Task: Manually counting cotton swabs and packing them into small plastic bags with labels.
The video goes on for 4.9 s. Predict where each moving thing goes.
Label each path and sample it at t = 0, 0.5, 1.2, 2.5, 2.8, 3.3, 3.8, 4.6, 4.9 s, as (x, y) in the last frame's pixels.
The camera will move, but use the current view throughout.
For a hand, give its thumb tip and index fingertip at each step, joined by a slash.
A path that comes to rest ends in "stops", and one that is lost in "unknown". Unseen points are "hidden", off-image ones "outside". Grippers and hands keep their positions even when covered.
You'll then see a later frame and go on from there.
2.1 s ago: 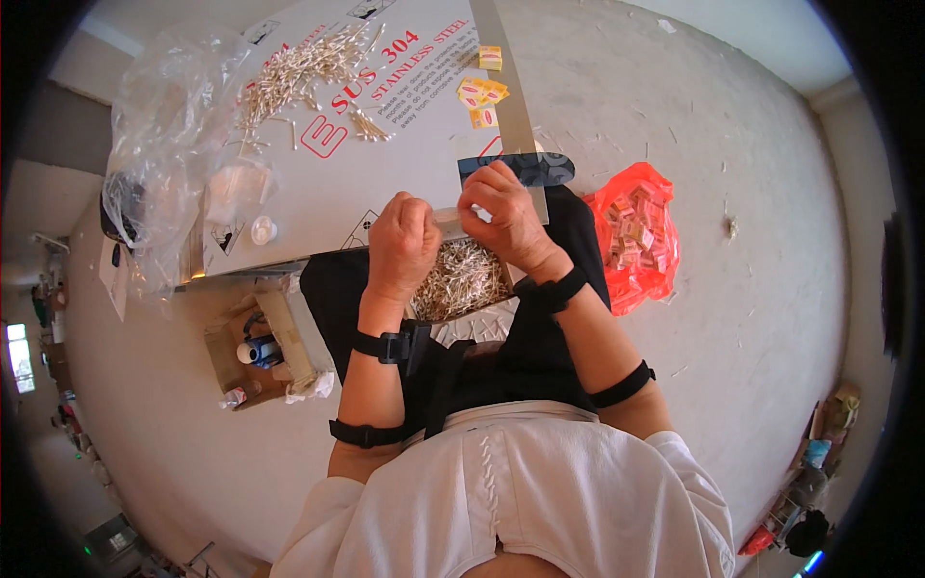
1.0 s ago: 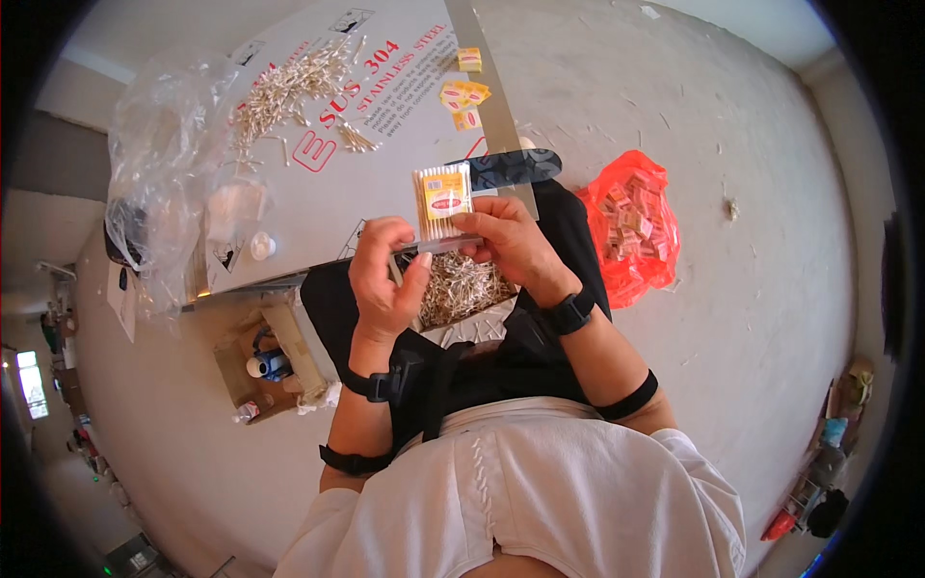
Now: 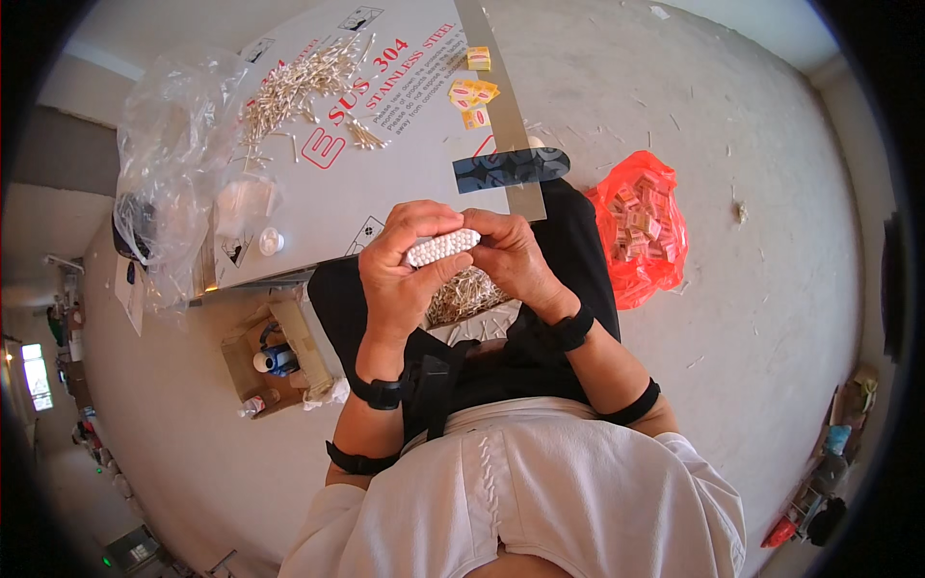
small clear bag of cotton swabs with yellow label: (442, 247) (447, 250) (422, 243) (441, 247) (447, 252) (440, 252) (451, 254) (467, 257) (464, 254)
left hand: (471, 260)/(459, 225) (459, 268)/(447, 234) (437, 243)/(423, 222) (451, 262)/(445, 242) (438, 250)/(445, 238) (446, 253)/(446, 234) (435, 254)/(434, 234) (455, 267)/(448, 257) (465, 266)/(466, 254)
right hand: (451, 250)/(439, 233) (452, 249)/(442, 227) (441, 277)/(440, 266) (444, 271)/(442, 255) (448, 272)/(451, 262) (452, 272)/(453, 256) (452, 275)/(447, 262) (464, 263)/(456, 237) (463, 262)/(455, 239)

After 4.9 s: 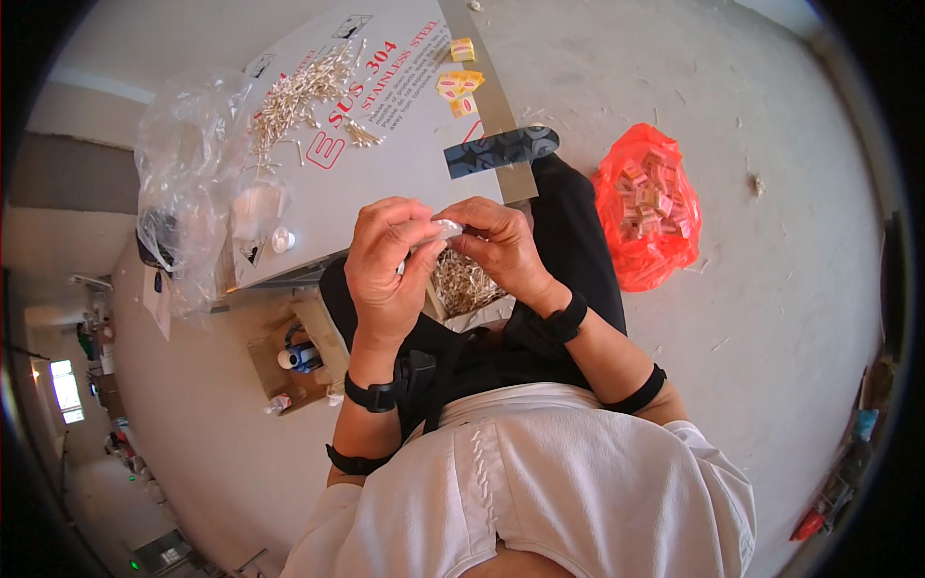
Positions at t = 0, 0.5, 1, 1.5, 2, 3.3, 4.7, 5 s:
small clear bag of cotton swabs with yellow label: (442, 231) (456, 218) (463, 229) (463, 233) (452, 203) (461, 192) stops
left hand: (441, 242)/(435, 228) (455, 245)/(452, 235) (462, 236)/(455, 231) (457, 231)/(452, 228) (443, 189)/(434, 193) (454, 183)/(458, 185) stops
right hand: (448, 241)/(437, 220) (472, 221)/(462, 196) (469, 228)/(454, 208) (459, 246)/(450, 221) (459, 203)/(460, 198) (466, 180)/(461, 187) stops

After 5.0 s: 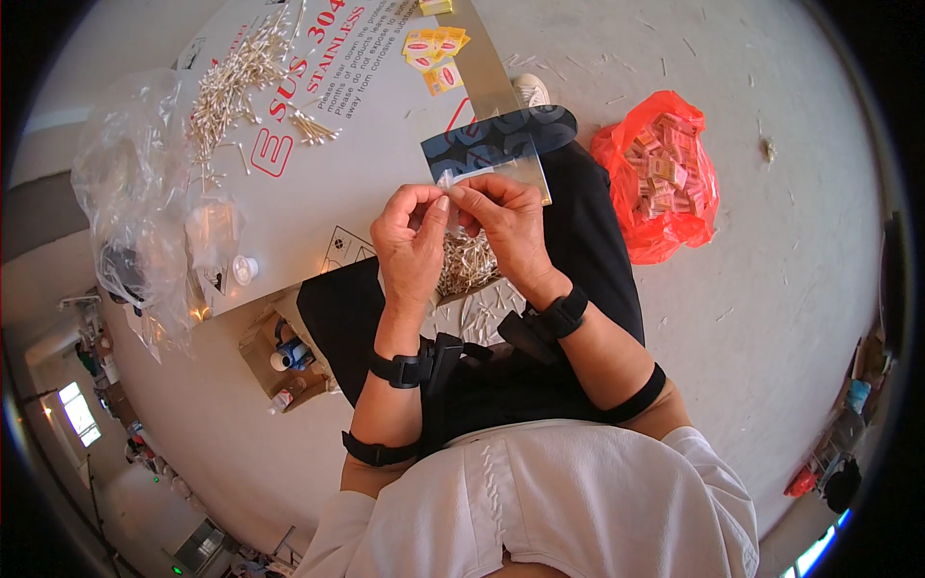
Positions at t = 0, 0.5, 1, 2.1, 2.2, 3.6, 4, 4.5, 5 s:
small clear bag of cotton swabs with yellow label: (451, 205) (452, 206) (453, 203) (449, 207) (449, 207) (484, 213) (500, 218) (500, 214) (495, 210)
left hand: (446, 198)/(442, 198) (445, 198)/(442, 198) (451, 207)/(446, 199) (444, 199)/(437, 205) (443, 200)/(435, 207) (463, 211)/(463, 208) (481, 218)/(501, 205) (490, 213)/(497, 203) (476, 208)/(474, 202)
right hand: (456, 187)/(451, 197) (459, 187)/(451, 196) (460, 187)/(455, 195) (455, 203)/(456, 205) (456, 203)/(457, 206) (501, 171)/(476, 161) (505, 172)/(481, 168) (507, 169)/(485, 170) (526, 164)/(499, 164)

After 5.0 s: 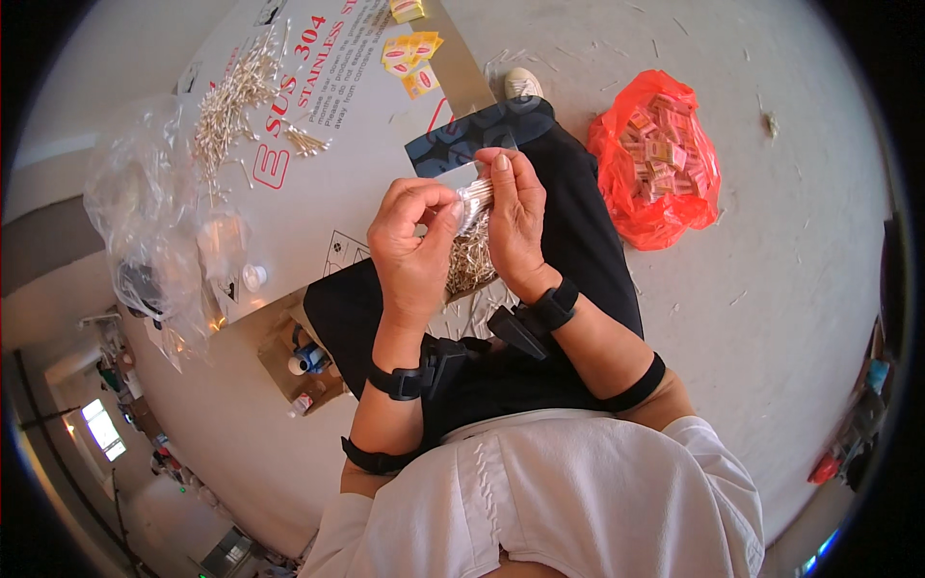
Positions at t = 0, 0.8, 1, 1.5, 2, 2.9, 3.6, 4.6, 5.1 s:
small clear bag of cotton swabs with yellow label: (474, 204) (470, 202) (467, 203) (447, 211) (445, 210) (487, 165) (484, 180) (463, 195) (455, 197)
wooden cotton swab: hidden hidden hidden hidden (424, 190) (425, 219) (305, 161) hidden hidden
left hand: (453, 204)/(450, 197) (449, 203)/(449, 200) (442, 203)/(437, 197) (407, 194)/(406, 193) (393, 190)/(393, 189) (389, 240)/(386, 240) (303, 160)/(299, 151) (378, 190)/(376, 182) (380, 186)/(382, 178)
right hand: (501, 156)/(476, 159) (490, 159)/(480, 160) (488, 164)/(480, 161) (469, 191)/(453, 176) (469, 191)/(458, 172) (515, 151)/(504, 135) (507, 161)/(496, 142) (484, 164)/(472, 150) (478, 166)/(464, 153)

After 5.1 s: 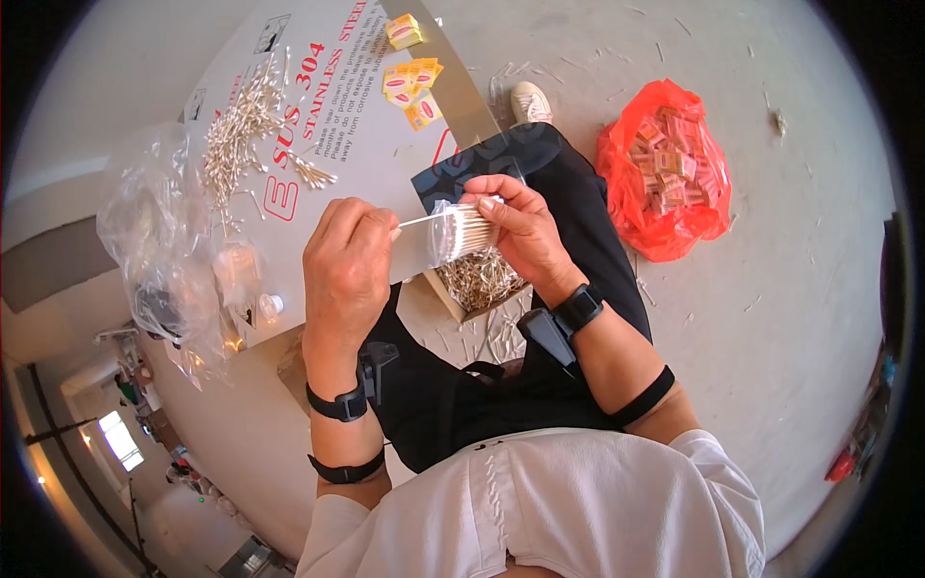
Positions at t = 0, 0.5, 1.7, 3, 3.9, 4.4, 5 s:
small clear bag of cotton swabs with yellow label: (462, 231) (455, 239) (464, 242) (491, 247) (489, 242) (499, 226) (435, 211)
left hand: (386, 230)/(387, 224) (406, 237)/(408, 227) (438, 236)/(431, 238) (481, 238)/(477, 235) (471, 233)/(465, 233) (507, 260)/(483, 248) (413, 228)/(411, 226)
right hand: (484, 199)/(470, 186) (476, 202)/(463, 192) (481, 198)/(461, 190) (500, 183)/(464, 201) (515, 181)/(490, 204) (527, 172)/(494, 201) (459, 218)/(456, 201)

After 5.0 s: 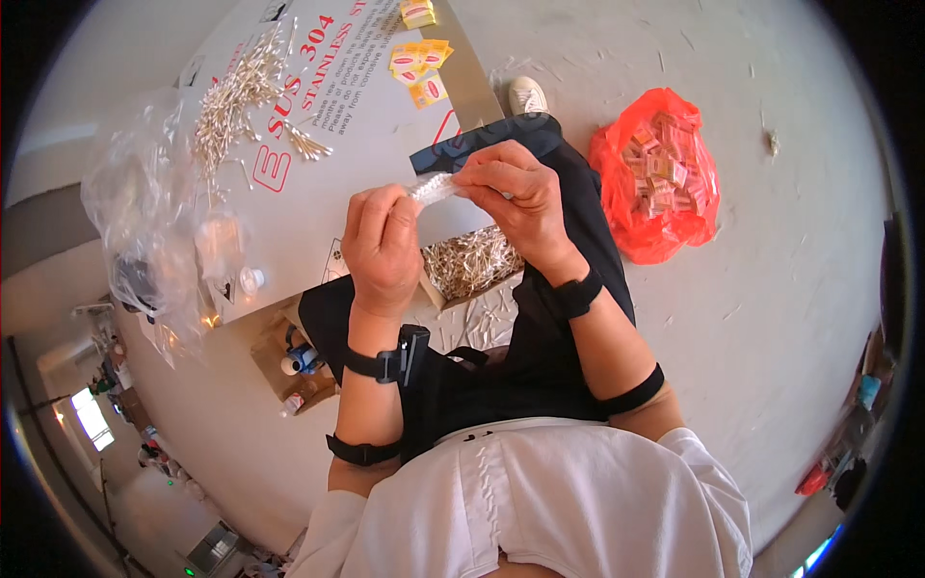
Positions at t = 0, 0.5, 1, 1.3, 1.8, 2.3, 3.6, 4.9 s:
small clear bag of cotton swabs with yellow label: (435, 188) (423, 195) (429, 196) (427, 189) (416, 255) (409, 293) (401, 315) (425, 376)
left hand: (412, 203)/(410, 200) (425, 239)/(422, 235) (441, 236)/(406, 183) (453, 251)/(447, 191) (393, 246)/(390, 238) (382, 265)/(376, 273) (396, 311)/(379, 261) (454, 392)/(423, 372)
right hand: (458, 197)/(457, 179) (470, 218)/(462, 212) (470, 223)/(467, 218) (469, 217)/(461, 213) (441, 237)/(446, 230) (435, 259)/(430, 258) (411, 327)/(403, 313) (417, 353)/(392, 326)

